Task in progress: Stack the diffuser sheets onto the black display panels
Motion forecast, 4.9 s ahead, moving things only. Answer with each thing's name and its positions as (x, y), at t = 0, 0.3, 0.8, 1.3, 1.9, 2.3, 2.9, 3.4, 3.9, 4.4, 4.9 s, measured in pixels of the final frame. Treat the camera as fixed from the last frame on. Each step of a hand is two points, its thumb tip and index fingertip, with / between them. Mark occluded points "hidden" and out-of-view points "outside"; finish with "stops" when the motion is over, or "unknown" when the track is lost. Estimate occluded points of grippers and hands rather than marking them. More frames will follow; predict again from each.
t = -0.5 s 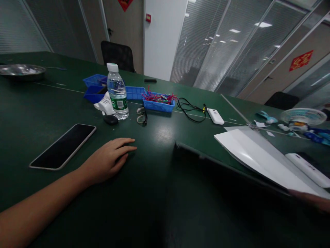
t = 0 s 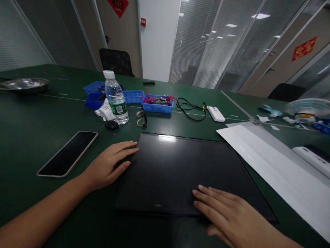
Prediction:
black display panel: (188, 172) (238, 245) stops
glossy white sheet: (281, 172) (281, 172) (296, 171) outside (294, 207) (224, 174) (212, 171) (203, 165) (201, 162) stops
left hand: (128, 161)/(138, 149) (132, 165)/(143, 154) (138, 163)/(144, 149) (138, 163)/(144, 149) (149, 149)/(149, 149) (154, 156)/(156, 144) (149, 152)/(155, 142) stops
right hand: (208, 227)/(194, 206) (228, 151)/(234, 141) (233, 150)/(234, 147) (246, 149)/(245, 151) (192, 177)/(191, 176) (180, 195)/(172, 179) (238, 150)/(231, 149) (235, 151)/(235, 143) (233, 150)/(233, 144) unknown

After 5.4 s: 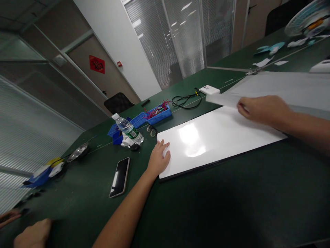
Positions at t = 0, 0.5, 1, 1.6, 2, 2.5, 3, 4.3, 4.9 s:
translucent diffuser sheet: (286, 107) (236, 126) (236, 125) (220, 133) (211, 136) (210, 137) (210, 138) stops
right hand: (237, 109)/(241, 108) (220, 160)/(208, 156) (219, 155)/(205, 146) (222, 134)/(216, 129) (224, 126)/(221, 122) (225, 123)/(225, 118) (226, 121)/(228, 114) (229, 159)/(210, 147) (227, 160)/(206, 147)

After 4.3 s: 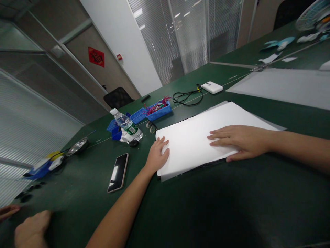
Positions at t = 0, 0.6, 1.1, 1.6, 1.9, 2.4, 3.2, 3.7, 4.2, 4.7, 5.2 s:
translucent diffuser sheet: (289, 85) (289, 85) (289, 85) (289, 85) (289, 85) (295, 87) (293, 88) (286, 90) (252, 112) (220, 132) (214, 136)
left hand: (167, 150)/(169, 142) (166, 149)/(169, 143) (166, 149)/(169, 142) (166, 149)/(169, 143) (165, 149)/(169, 143) (165, 150)/(169, 143) (165, 149)/(169, 142) (166, 149)/(169, 143) (166, 148)/(169, 141) (161, 144)/(167, 140) (167, 150)/(167, 140)
right hand: (228, 158)/(209, 145) (226, 160)/(205, 146) (224, 159)/(204, 144) (237, 113)/(235, 98) (252, 103)/(261, 98) (254, 103)/(260, 99) (256, 104)/(260, 103) (252, 99)/(257, 100) unknown

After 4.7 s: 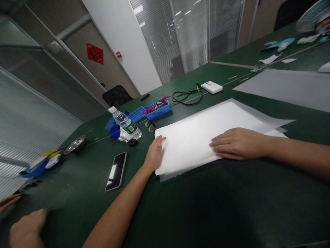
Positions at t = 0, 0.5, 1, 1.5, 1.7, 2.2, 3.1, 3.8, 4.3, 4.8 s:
translucent diffuser sheet: (219, 132) (213, 136) (211, 137) stops
left hand: (159, 143)/(166, 140) (166, 150)/(166, 139) (167, 150)/(167, 140) (167, 150)/(169, 142) (167, 150)/(170, 142) (168, 150)/(169, 142) (167, 149)/(169, 142) (166, 149)/(166, 140) stops
right hand: (220, 153)/(213, 153) (221, 157)/(207, 157) (220, 159)/(203, 153) (221, 161)/(201, 150) (221, 162)/(201, 149) (223, 159)/(203, 145) (225, 124)/(224, 114) (247, 99)/(249, 92) (252, 103)/(255, 97) (256, 102)/(258, 101)

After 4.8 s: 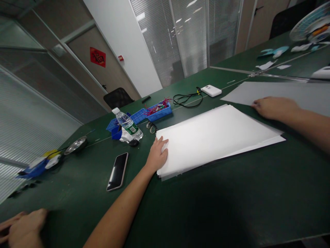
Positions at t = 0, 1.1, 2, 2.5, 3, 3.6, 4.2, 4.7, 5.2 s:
translucent diffuser sheet: (286, 96) (230, 124) (217, 134) (210, 137) stops
right hand: (254, 105)/(256, 105) (217, 148)/(214, 144) (220, 131)/(217, 130) (227, 120)/(230, 120) (225, 125)/(223, 124) (225, 123)/(227, 119) (224, 124)/(223, 117) (222, 145)/(209, 135) (228, 157)/(208, 142)

